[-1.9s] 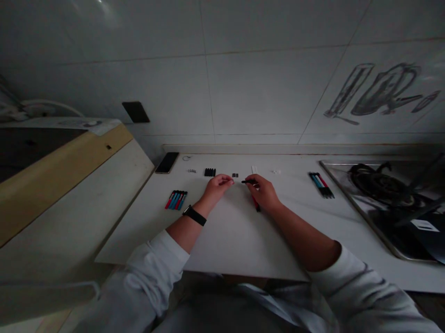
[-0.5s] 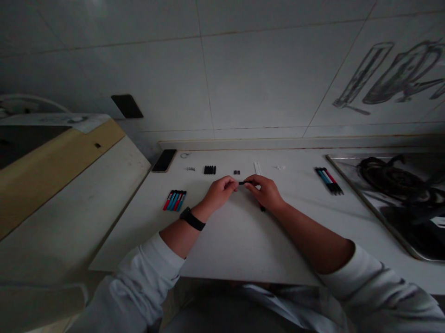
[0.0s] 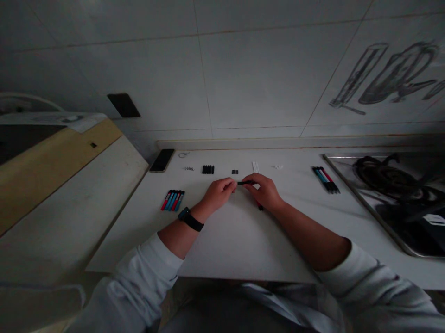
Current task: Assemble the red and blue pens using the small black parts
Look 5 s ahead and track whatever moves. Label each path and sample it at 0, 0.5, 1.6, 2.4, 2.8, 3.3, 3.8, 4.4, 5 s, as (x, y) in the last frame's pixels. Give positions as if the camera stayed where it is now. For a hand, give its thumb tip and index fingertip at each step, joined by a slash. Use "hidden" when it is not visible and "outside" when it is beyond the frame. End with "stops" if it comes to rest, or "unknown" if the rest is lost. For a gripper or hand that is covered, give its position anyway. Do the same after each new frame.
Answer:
black pen grip section: (244, 183) (243, 183) (242, 184) (242, 183) (242, 184) (240, 187) (232, 179) (233, 180) (235, 182)
right hand: (244, 185)/(242, 183) (243, 185)/(243, 182) (244, 187)/(243, 183) (245, 185)/(243, 184) (245, 185)/(243, 184) (243, 189)/(240, 187) (246, 172)/(241, 169) (244, 175)/(240, 174) (251, 173)/(246, 173)

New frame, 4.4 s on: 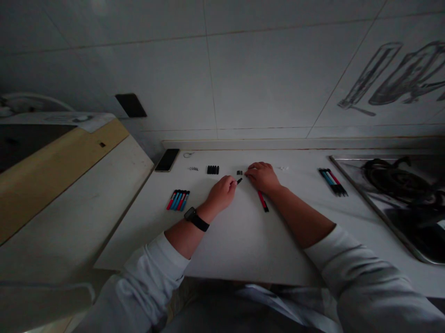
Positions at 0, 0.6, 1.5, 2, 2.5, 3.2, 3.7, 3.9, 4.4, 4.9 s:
thin white ink refill: hidden (253, 171) (250, 181) (249, 181) (261, 175) (263, 174) (264, 172) (264, 172) (264, 173) (267, 180)
left hand: (234, 183)/(236, 187) (237, 186)/(237, 185) (241, 187)/(243, 185) (243, 189)/(244, 186) (239, 187)/(242, 184) (240, 189)/(242, 187) stops
right hand: (249, 176)/(245, 175) (256, 174)/(251, 174) (250, 181)/(252, 181) (249, 183)/(249, 182) (265, 177)/(261, 176) (290, 173)/(284, 170) (272, 181)/(264, 177) (271, 182)/(264, 180) (265, 186)/(265, 187) (269, 185)/(267, 188)

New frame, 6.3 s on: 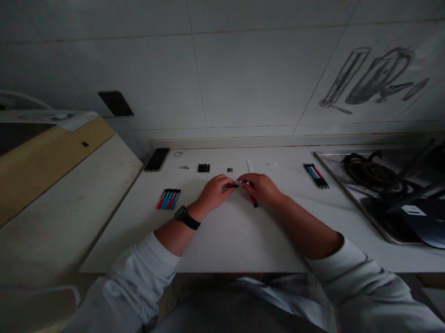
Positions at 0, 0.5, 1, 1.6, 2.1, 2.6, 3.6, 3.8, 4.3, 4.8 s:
black pen grip section: (233, 186) (234, 183) (230, 179) (228, 178) (230, 180) stops
red pen barrel: (253, 199) (253, 199) (248, 192) (251, 173) (248, 177) (245, 181) stops
left hand: (234, 189)/(236, 187) (232, 185)/(234, 184) (227, 182)/(229, 180) (225, 181)/(227, 179) (227, 182)/(229, 181) (230, 183)/(231, 185) (231, 184)/(230, 181) (229, 181)/(228, 187) stops
right hand: (241, 184)/(237, 182) (255, 166)/(246, 165) (246, 193)/(251, 194) (249, 173)/(248, 173) (246, 177)/(244, 178) (243, 182)/(240, 183) stops

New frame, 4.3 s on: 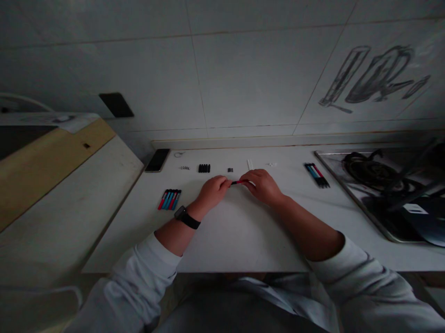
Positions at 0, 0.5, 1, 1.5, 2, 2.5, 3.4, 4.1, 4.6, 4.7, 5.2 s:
black pen grip section: (233, 183) (233, 182) (233, 181) (232, 180) (233, 182) (233, 183) (237, 187) (249, 188) (285, 163) (301, 164) hidden
red pen barrel: (245, 182) (245, 181) (245, 180) (244, 180) (246, 181) (246, 181) (244, 176) (252, 172) (296, 150) (310, 151) (308, 158)
silver pen tip: hidden hidden hidden hidden hidden hidden hidden (247, 195) (281, 170) (298, 171) hidden
left hand: (230, 182)/(228, 188) (230, 181)/(229, 188) (229, 179)/(230, 186) (230, 182)/(230, 182) (231, 184)/(232, 186) (230, 181)/(230, 188) (235, 190)/(234, 191) (236, 189)/(236, 193) (236, 192)/(236, 195) stops
right hand: (243, 182)/(241, 182) (243, 182)/(241, 183) (243, 181)/(241, 181) (244, 181)/(240, 181) (244, 181)/(241, 181) (244, 182)/(241, 181) (248, 174)/(249, 172) (252, 169)/(255, 160) (295, 146)/(303, 138) (309, 147)/(313, 143) (296, 169)/(299, 167)

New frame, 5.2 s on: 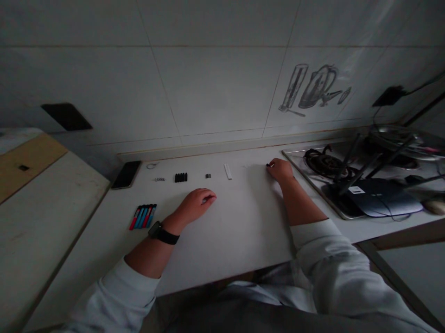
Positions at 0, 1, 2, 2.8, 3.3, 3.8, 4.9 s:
red pen barrel: (275, 158) (275, 167) hidden (276, 168) stops
left hand: (215, 199)/(216, 200) (215, 200)/(217, 200) (215, 200)/(216, 201) (215, 200)/(216, 201) (215, 200)/(217, 201) (215, 200)/(217, 202) (161, 181)/(161, 183)
right hand: (269, 168)/(270, 166) (277, 173)/(283, 171) unknown

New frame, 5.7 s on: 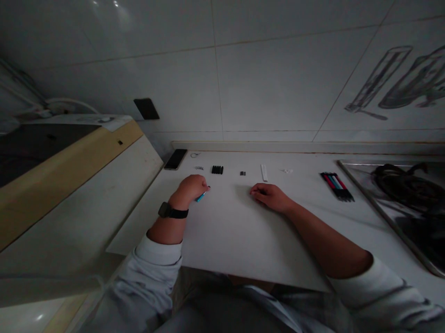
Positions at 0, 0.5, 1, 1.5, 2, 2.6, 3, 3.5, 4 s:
blue pen barrel: (202, 196) (231, 189) (249, 185) (247, 180) (246, 179) (240, 175) (250, 185) (252, 188) (251, 182)
left hand: (207, 189)/(203, 191) (231, 192)/(229, 190) (250, 188)/(249, 180) (249, 181)/(247, 181) (248, 179)/(248, 180) (243, 177)/(242, 177) (254, 190)/(252, 187) (255, 193)/(254, 190) (250, 190)/(250, 188)
right hand: (251, 195)/(252, 197) (252, 195)/(250, 194) (251, 194)/(250, 193) (253, 191)/(253, 193) (251, 191)/(254, 198) (259, 184)/(258, 187) (291, 173)/(289, 166) (296, 172)/(293, 171) (280, 169)/(280, 169)

